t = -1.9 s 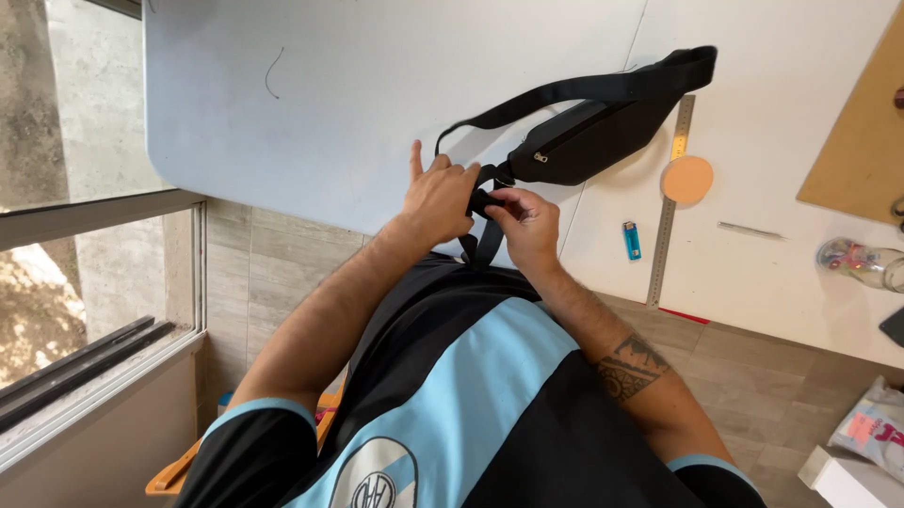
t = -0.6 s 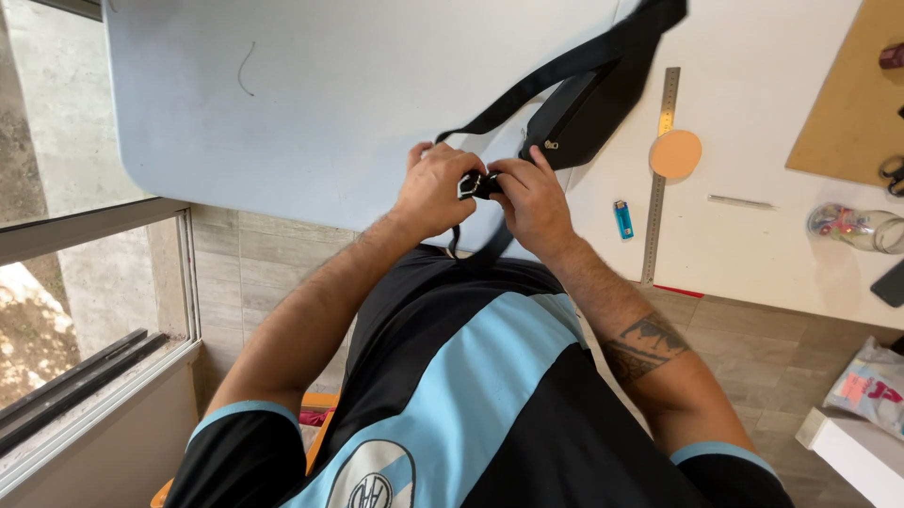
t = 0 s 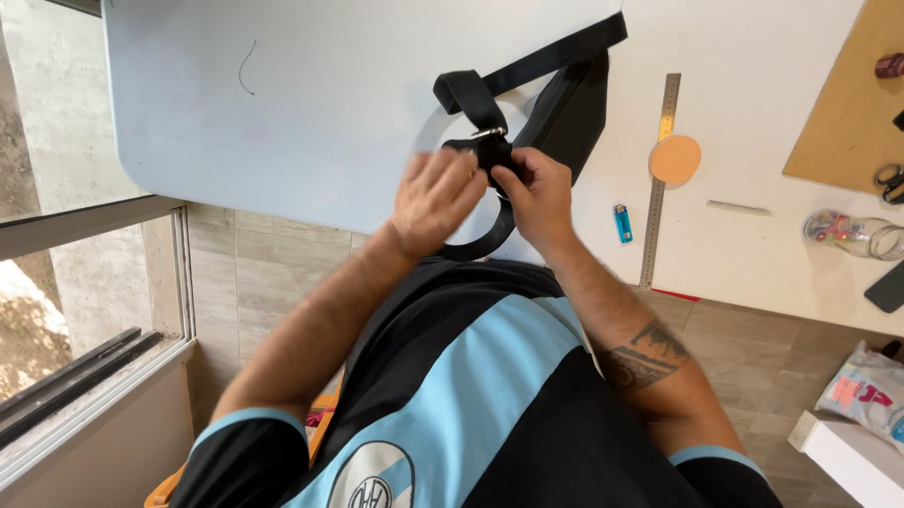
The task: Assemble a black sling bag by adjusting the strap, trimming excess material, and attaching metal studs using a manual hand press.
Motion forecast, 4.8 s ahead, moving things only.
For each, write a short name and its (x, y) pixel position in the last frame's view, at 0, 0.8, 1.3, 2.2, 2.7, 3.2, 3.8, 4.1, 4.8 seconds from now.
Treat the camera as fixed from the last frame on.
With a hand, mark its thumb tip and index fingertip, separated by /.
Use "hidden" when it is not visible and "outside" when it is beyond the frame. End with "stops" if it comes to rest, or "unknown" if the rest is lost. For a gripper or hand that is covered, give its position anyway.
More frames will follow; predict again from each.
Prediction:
black sling bag with strap: (565, 116) (561, 117) (561, 117) (516, 116) (516, 119) (506, 142) (505, 132) (530, 123) (539, 137)
left hand: (483, 171)/(484, 178) (481, 152)/(476, 143) (492, 151)/(489, 143) (528, 106)/(508, 46) (520, 107)/(515, 56) (500, 74)/(504, 49) (489, 71)/(486, 45) (490, 80)/(485, 58) (479, 45)/(470, 77)
right hand: (494, 166)/(500, 166) (478, 157)/(493, 159) (514, 139)/(526, 123) (556, 68)/(563, 70) (528, 89)/(544, 74) (527, 69)/(533, 57) (502, 75)/(506, 74) (505, 77)/(504, 76) (503, 128)/(507, 111)

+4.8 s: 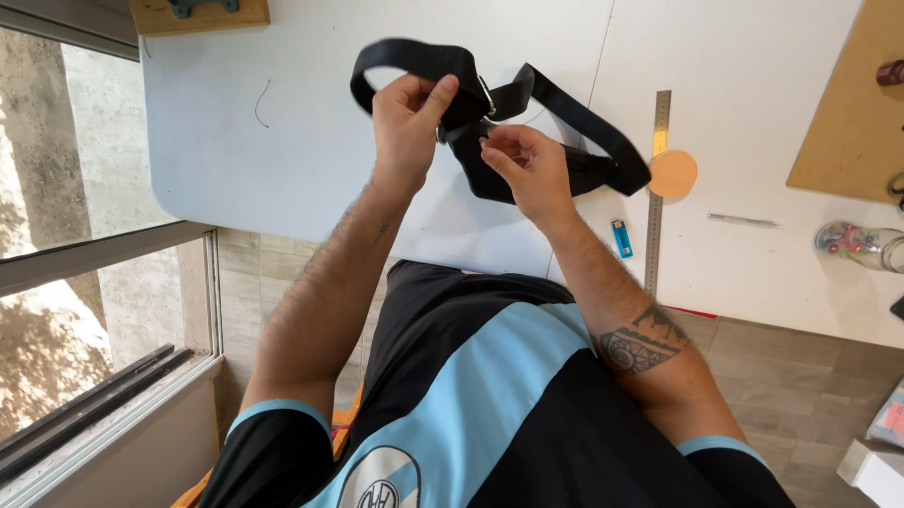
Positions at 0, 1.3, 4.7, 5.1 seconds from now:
black sling bag with strap: (516, 158) (532, 160) (557, 185) (575, 153)
left hand: (452, 78)/(446, 106) (464, 132)/(473, 113) (443, 87)/(485, 157) (523, 123)/(547, 23)
right hand: (483, 151)/(486, 136) (565, 122)/(555, 78) unknown

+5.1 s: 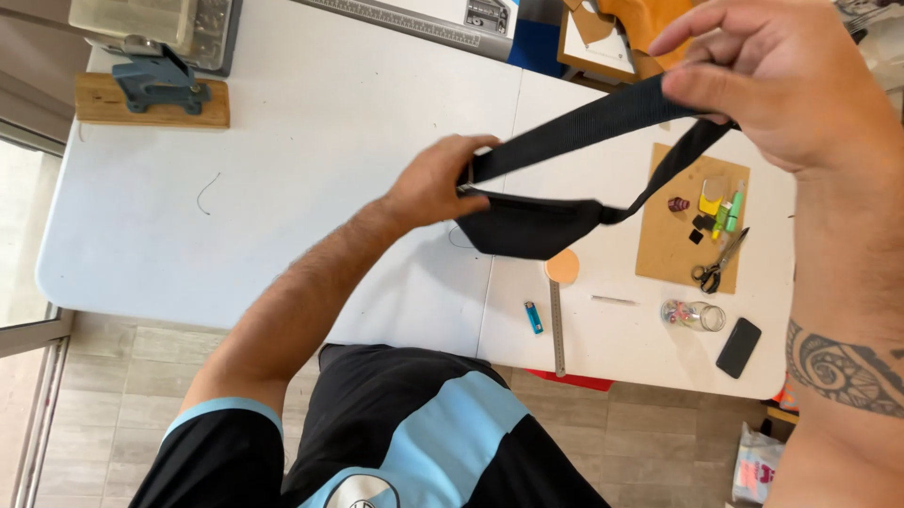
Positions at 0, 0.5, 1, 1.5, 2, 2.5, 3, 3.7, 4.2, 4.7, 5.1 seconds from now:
black sling bag with strap: (525, 226) (443, 200) (464, 234) (478, 221) (475, 212) (474, 214) (465, 237) (489, 233) (491, 231) (463, 236) (456, 230)
black-handled metal scissors: (718, 264) (718, 264) (718, 264) (718, 264) (718, 264) (718, 264) (718, 264) (716, 271) (723, 275) (626, 281) (491, 278)
left hand: (478, 211)/(495, 148) (421, 172)/(432, 154) (446, 190)/(432, 175) (422, 187)/(410, 186) (419, 255)/(418, 201) (400, 267)/(424, 247) (453, 264)/(451, 270) (484, 247)/(490, 245) (481, 239)/(489, 235) (464, 233)/(461, 238) (457, 236)/(454, 243)
right hand: (655, 101)/(656, 61) (655, 144)/(638, 124) (547, 150)/(569, 101) (415, 264)/(415, 270) (423, 261)/(421, 259) (453, 246)/(456, 244) (476, 319)/(481, 315) (684, 282)/(708, 295) (700, 283)/(705, 290) (607, 324)/(612, 291) (474, 314)/(477, 302)

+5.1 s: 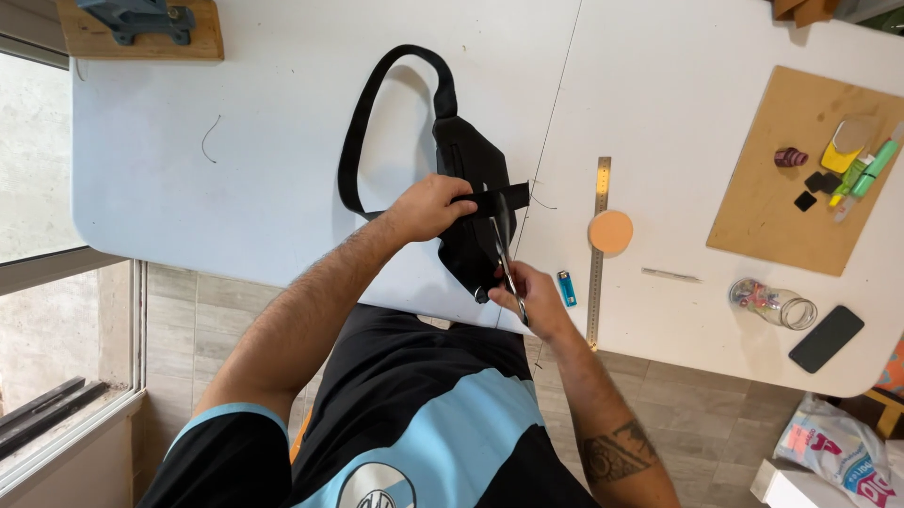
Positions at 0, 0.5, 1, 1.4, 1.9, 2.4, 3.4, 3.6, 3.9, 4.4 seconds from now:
black-handled metal scissors: (506, 262) (489, 231) (498, 241) (504, 245) (506, 254) (510, 262) (505, 271) (504, 271) (502, 269) (663, 218)
left hand: (472, 203)/(470, 210) (480, 201)/(474, 211) (492, 211)/(489, 215) (502, 223)/(501, 219) (506, 239)/(507, 233) (515, 244)/(512, 240) (510, 242)/(505, 248) (511, 243)/(503, 247) (508, 244)/(501, 251) (481, 227)/(481, 235)
right hand: (486, 294)/(494, 277) (478, 267)/(487, 255) (493, 278)/(499, 266) (500, 284)/(505, 273) (504, 293)/(508, 280) (513, 300)/(515, 292) (510, 301)/(512, 292) (507, 302)/(509, 290) (504, 303)/(509, 293) (640, 247)/(668, 235)

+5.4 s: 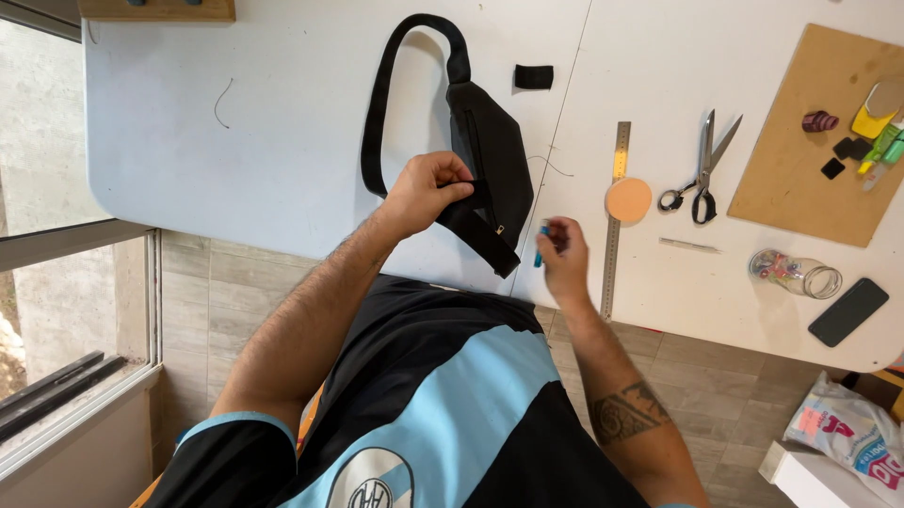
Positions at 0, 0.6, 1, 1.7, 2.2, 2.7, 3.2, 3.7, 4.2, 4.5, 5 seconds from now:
blue lighter: (542, 246) (501, 224) (495, 227) (500, 230) (504, 227) (508, 222) (507, 222) (507, 228) stops
left hand: (468, 190)/(472, 182) (466, 176)/(471, 181) (469, 180)/(475, 185) (480, 185)/(484, 188) (483, 191)/(489, 194) stops
right hand: (540, 237)/(550, 221) (521, 204)/(501, 206) (512, 203)/(495, 210) (515, 205)/(499, 215) (521, 202)/(502, 214) (525, 197)/(506, 209) (524, 199)/(504, 211) (524, 204)/(505, 216) stops

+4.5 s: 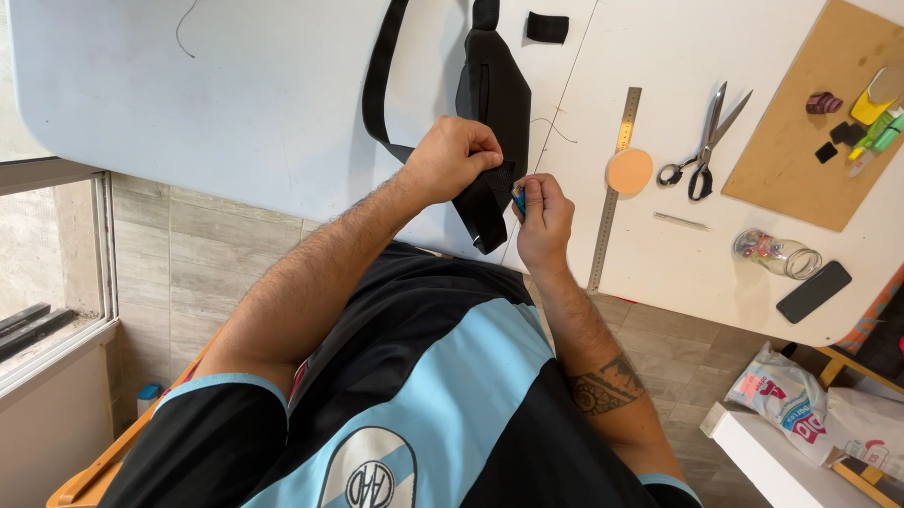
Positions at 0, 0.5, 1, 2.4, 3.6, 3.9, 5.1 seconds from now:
blue lighter: (520, 202) (520, 201) (520, 198) (519, 191) (524, 185) (524, 187) (636, 217)
left hand: (498, 153)/(500, 159) (498, 153)/(502, 158) (498, 151)/(502, 156) (496, 154)/(498, 159) (500, 164)/(503, 167) (499, 166)/(501, 169) (478, 164)/(479, 156)
right hand: (534, 176)/(514, 187) (536, 175)/(515, 188) (537, 173)/(516, 185) (536, 166)/(514, 179) (543, 160)/(519, 172) (539, 162)/(519, 174) (478, 196)/(484, 182)

